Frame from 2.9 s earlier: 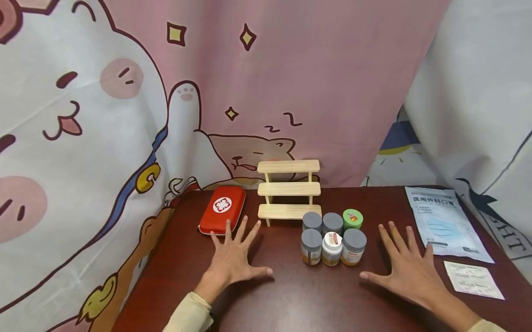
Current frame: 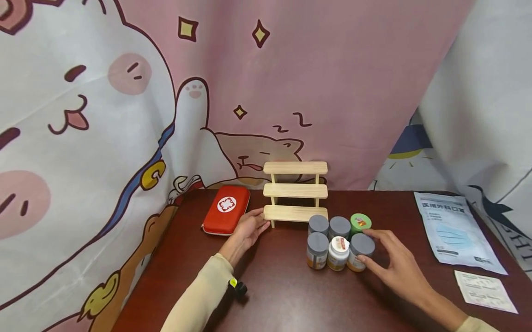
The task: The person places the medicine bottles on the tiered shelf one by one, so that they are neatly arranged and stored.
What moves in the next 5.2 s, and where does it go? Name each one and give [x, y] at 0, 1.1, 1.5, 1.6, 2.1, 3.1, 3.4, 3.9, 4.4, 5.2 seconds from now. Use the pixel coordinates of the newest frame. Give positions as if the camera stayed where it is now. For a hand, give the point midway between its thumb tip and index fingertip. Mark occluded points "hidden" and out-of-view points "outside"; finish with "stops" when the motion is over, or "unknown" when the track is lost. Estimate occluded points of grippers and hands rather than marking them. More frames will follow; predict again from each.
gray-capped medicine bottle: [361, 252] [372, 239] [366, 214] [364, 206] [343, 181] [302, 159] [292, 157] [281, 154] [276, 154] [276, 154]
right hand: [367, 245] [378, 226] [374, 201] [372, 195] [349, 170] [309, 150] [299, 148] [286, 146] [280, 144] [281, 144]

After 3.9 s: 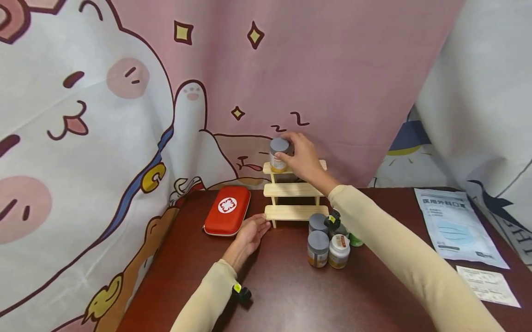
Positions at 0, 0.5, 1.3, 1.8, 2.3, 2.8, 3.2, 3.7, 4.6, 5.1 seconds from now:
right hand: [284, 145] [278, 144] [279, 144] [290, 153] [307, 185] [333, 220] [344, 235] [345, 241] [349, 249] [351, 242]

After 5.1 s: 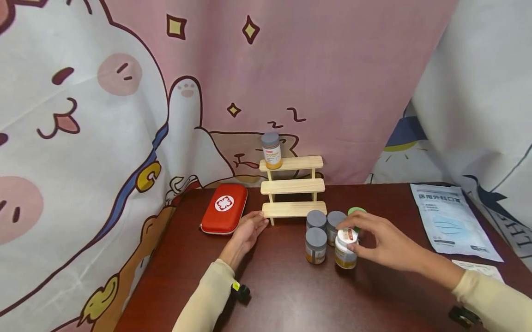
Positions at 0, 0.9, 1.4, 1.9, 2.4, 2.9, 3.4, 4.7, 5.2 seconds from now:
white medicine bottle: [347, 248] [335, 196] [311, 169] [299, 155] [294, 150] [291, 149] stops
right hand: [349, 238] [337, 183] [318, 160] [308, 148] [303, 143] [296, 141] [297, 141] [297, 165] [313, 196]

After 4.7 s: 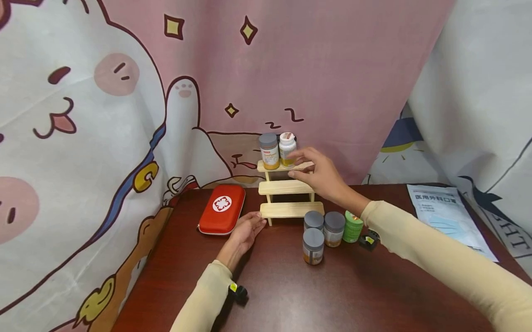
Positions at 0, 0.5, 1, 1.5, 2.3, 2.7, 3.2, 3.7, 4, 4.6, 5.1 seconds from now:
gray-capped medicine bottle: [313, 246] [313, 246] [313, 246] [313, 246] [313, 249] [312, 250] [312, 255] [313, 257] [313, 255] [314, 236] [314, 206]
right hand: [295, 165] [310, 197] [328, 224] [325, 237] [319, 241] [316, 244] [315, 248] [315, 251] [317, 247] [318, 227] [319, 194]

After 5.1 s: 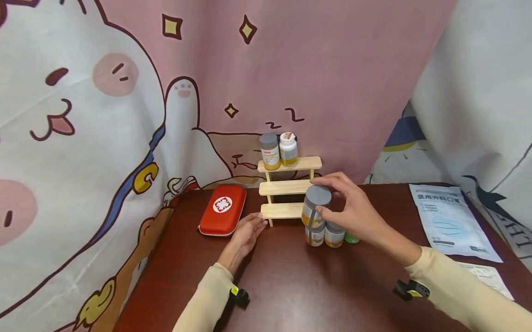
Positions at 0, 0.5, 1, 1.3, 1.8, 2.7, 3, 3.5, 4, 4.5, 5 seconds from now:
gray-capped medicine bottle: [315, 207] [315, 178] [317, 159] [316, 157] [313, 150] [308, 148] stops
right hand: [320, 195] [321, 168] [324, 150] [323, 147] [320, 141] [311, 136] [313, 137] [316, 139] [321, 142] [336, 160] [351, 188]

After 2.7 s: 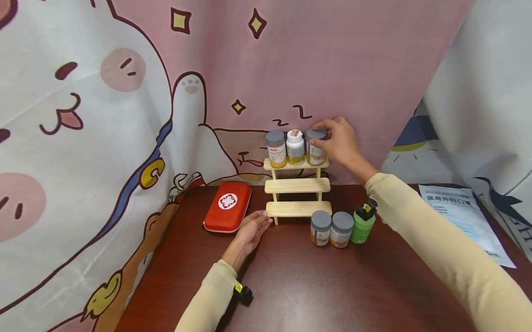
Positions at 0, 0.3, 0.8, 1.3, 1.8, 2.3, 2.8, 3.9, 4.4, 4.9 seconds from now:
right hand: [319, 135] [321, 135] [323, 138] [329, 140] [344, 159] [359, 188] [363, 211] [369, 217] [370, 218] [372, 214]

